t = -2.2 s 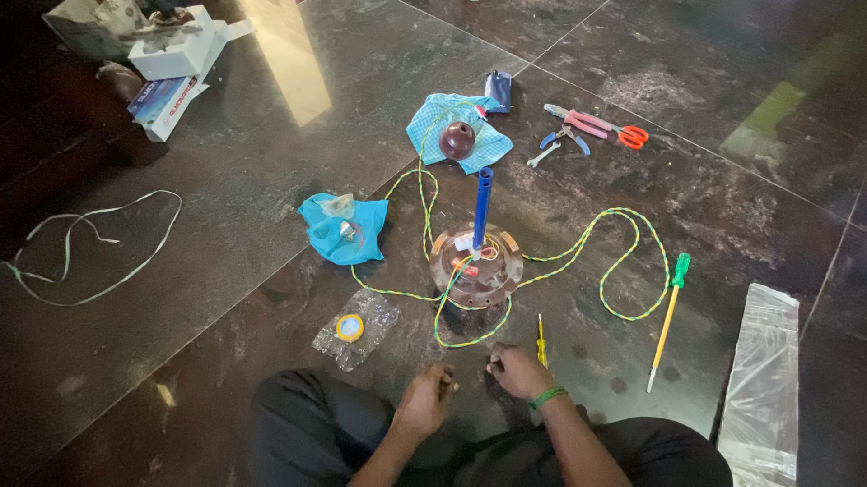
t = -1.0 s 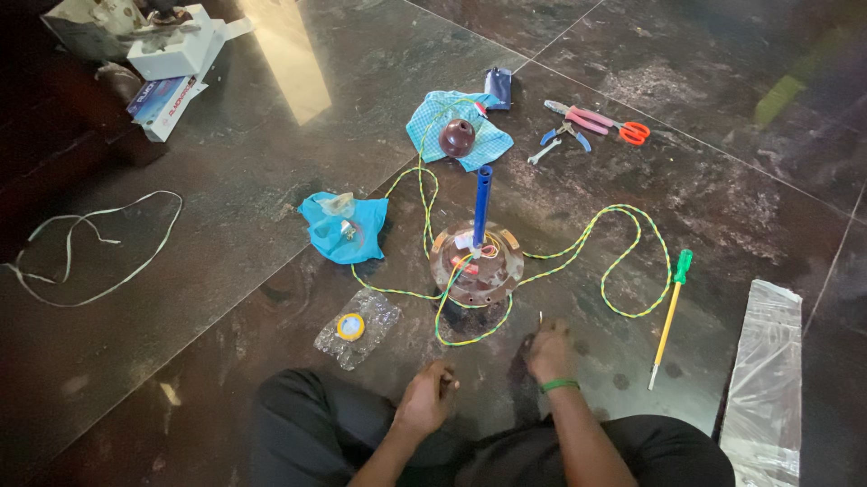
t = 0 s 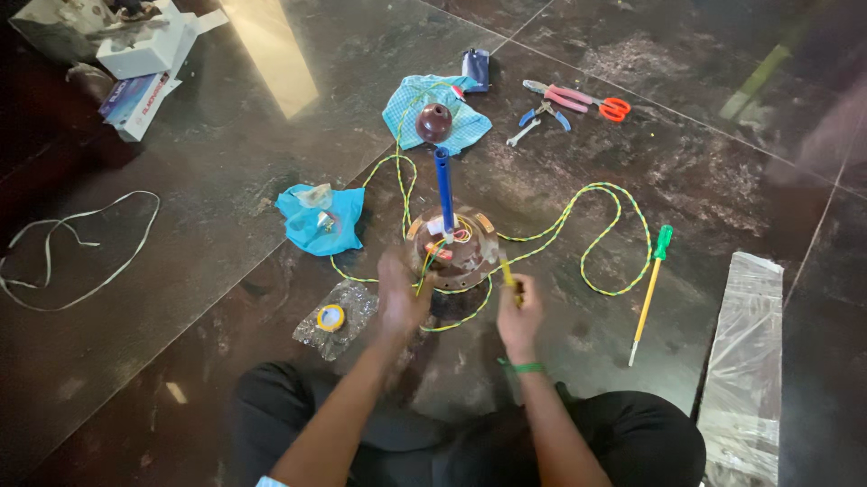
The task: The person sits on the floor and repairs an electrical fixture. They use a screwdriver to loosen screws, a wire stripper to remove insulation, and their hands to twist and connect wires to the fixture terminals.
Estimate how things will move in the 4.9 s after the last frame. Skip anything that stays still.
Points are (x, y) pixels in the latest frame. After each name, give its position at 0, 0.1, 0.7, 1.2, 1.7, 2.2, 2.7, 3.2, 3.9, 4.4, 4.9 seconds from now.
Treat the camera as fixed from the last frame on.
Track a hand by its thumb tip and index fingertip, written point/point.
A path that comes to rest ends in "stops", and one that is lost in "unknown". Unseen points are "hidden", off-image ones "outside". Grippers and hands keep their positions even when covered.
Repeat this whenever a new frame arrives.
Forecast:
small yellow screwdriver: (508, 276) (495, 281) (476, 266) (473, 259) (474, 260) (471, 259) (470, 267) (470, 274) (473, 277) (472, 275) (468, 267)
left hand: (431, 276)/(409, 246) (441, 262)/(417, 219) (457, 249)/(454, 213) (461, 248)/(456, 213) (466, 249)/(458, 216) (464, 248)/(455, 215) (456, 248)/(454, 218) stops
right hand: (508, 283)/(510, 279) (488, 282)/(497, 281) (475, 267)/(476, 270) (478, 266)/(468, 271) (472, 263)/(474, 265) (471, 268)/(472, 279) (470, 271)/(471, 272) (476, 274)/(467, 271) (463, 279)/(470, 274) (464, 276)/(467, 276) (467, 274)/(461, 280)

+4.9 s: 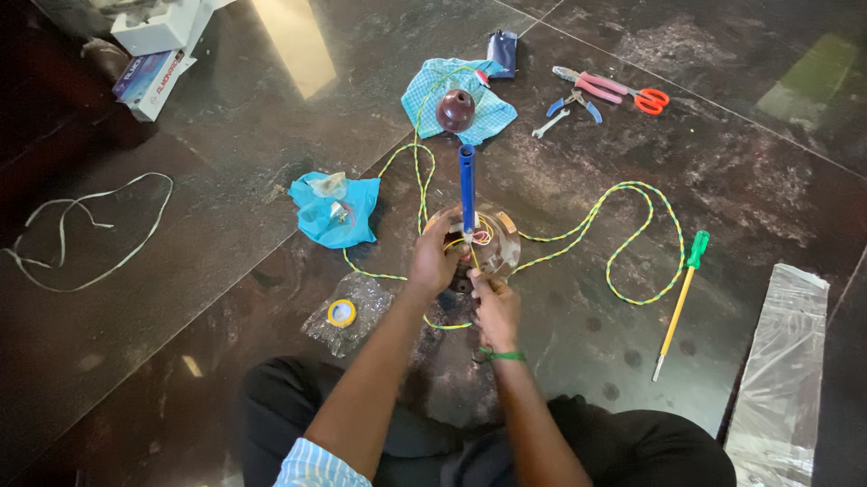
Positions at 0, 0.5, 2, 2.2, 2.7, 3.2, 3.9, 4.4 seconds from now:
small yellow screwdriver: (477, 265) (478, 266) (479, 273) (477, 271) (476, 269) (476, 272) (475, 277) (483, 341)
right hand: (476, 272)/(469, 277) (474, 278)/(481, 279) (490, 269)/(474, 276) (480, 272)/(477, 278) (466, 274)/(481, 271) (465, 278)/(481, 274) (467, 284)/(481, 278) (498, 337)/(494, 331)

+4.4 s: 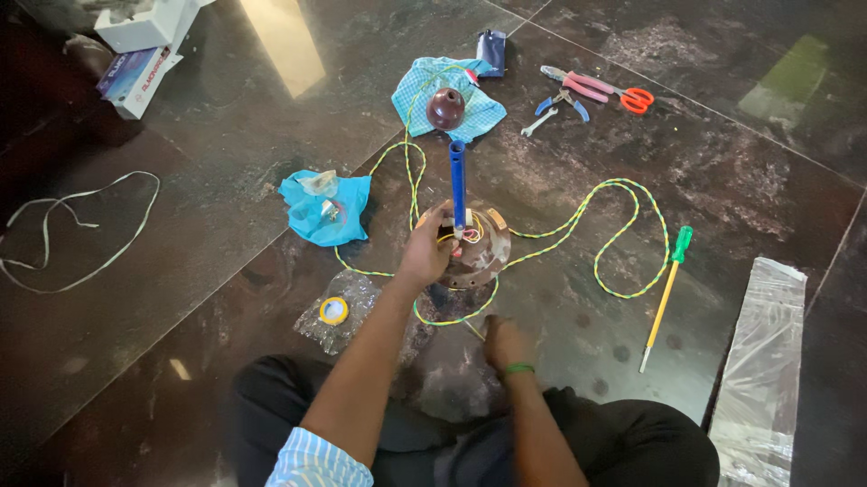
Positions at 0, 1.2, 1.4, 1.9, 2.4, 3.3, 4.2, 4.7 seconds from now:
left hand: (454, 244)/(454, 205) (455, 243)/(455, 206) (453, 243)/(453, 204) (456, 241)/(454, 204) (441, 243)/(429, 212) (478, 191)/(445, 144) (468, 187)/(444, 143) (471, 187)/(444, 145)
right hand: (494, 332)/(489, 326) (474, 236)/(478, 236) (474, 238)/(475, 238) (474, 237)/(480, 233) (472, 237)/(476, 236) (472, 241)/(486, 230) (470, 239)/(486, 222) (482, 236)/(477, 228)

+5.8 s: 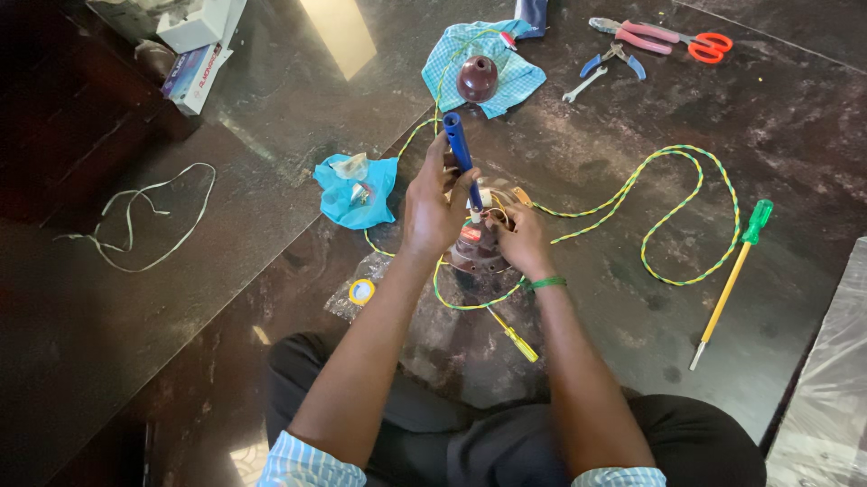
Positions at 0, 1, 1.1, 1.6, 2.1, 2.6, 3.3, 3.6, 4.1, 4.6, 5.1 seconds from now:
left hand: (476, 171)/(444, 127) (475, 173)/(443, 128) (473, 171)/(442, 127) (466, 174)/(444, 129) (463, 174)/(446, 129) (426, 228)/(405, 215) (472, 231)/(452, 223) (474, 239)/(471, 235) (470, 243)/(472, 234) (471, 243)/(471, 235) (455, 234)/(455, 229)
right hand: (487, 222)/(493, 216) (495, 222)/(501, 218) (494, 224)/(503, 219) (488, 236)/(495, 229) (477, 244)/(490, 236) (481, 244)/(489, 227) (489, 246)/(497, 241) (496, 242)/(498, 241) (488, 244)/(486, 233) stops

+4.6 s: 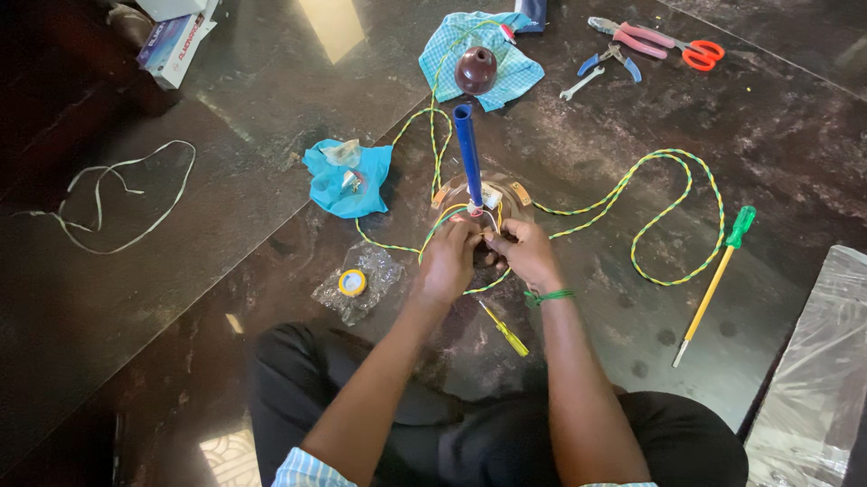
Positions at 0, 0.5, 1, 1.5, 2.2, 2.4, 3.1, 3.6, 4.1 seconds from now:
left hand: (473, 239)/(473, 231) (459, 230)/(457, 224) (472, 234)/(470, 231) (473, 230)/(471, 233) (472, 224)/(470, 229) (468, 230)/(464, 226) (495, 242)/(488, 243) (493, 241)/(491, 241) (483, 233)/(487, 238)
right hand: (487, 237)/(484, 237) (488, 237)/(484, 235) (487, 237)/(484, 239) (487, 237)/(484, 235) (493, 243)/(494, 238) (495, 243)/(500, 240) (504, 244)/(496, 239) (497, 230)/(496, 233) (500, 233)/(500, 235)

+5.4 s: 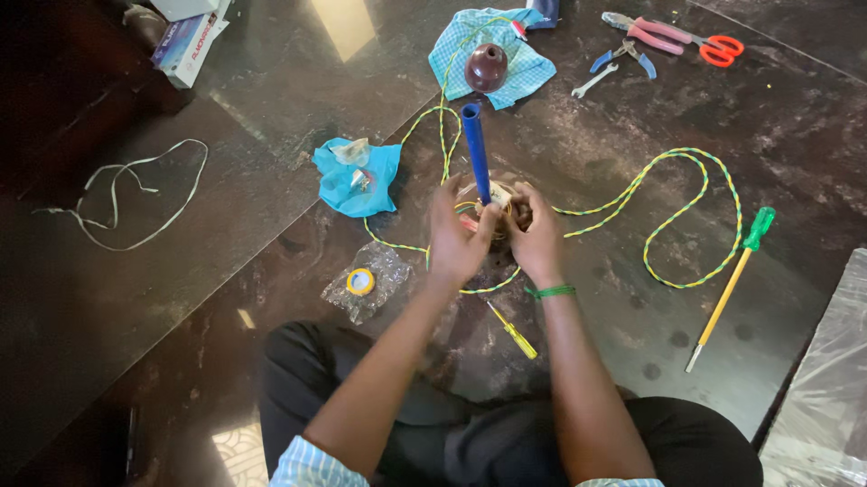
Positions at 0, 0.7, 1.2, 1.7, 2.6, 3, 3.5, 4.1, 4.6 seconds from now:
white capacitor with yellow leads: (500, 195) (528, 206) (507, 266) (457, 412) stops
blue-handled wire stripper: (625, 53) (625, 53) (625, 53) (625, 53) (587, 184) (555, 239) (487, 233) (394, 289) (408, 309)
small silver wrench: (595, 80) (595, 80) (595, 80) (595, 80) (595, 80) (516, 244) (398, 214) stops
left hand: (489, 209)/(454, 180) (476, 205)/(482, 176) (487, 208)/(481, 181) (495, 364)/(495, 323) (526, 438)/(501, 402) (505, 386)/(490, 342) (447, 288)/(441, 275) (427, 284)/(422, 274) (439, 265)/(433, 246)
right hand: (502, 211)/(518, 185) (552, 219)/(551, 211) (586, 242)/(602, 233) (514, 252)/(516, 250) (588, 232)/(609, 221) (569, 252)/(577, 252) (536, 259)/(537, 244) (435, 299)/(435, 271) (451, 319)/(453, 288)

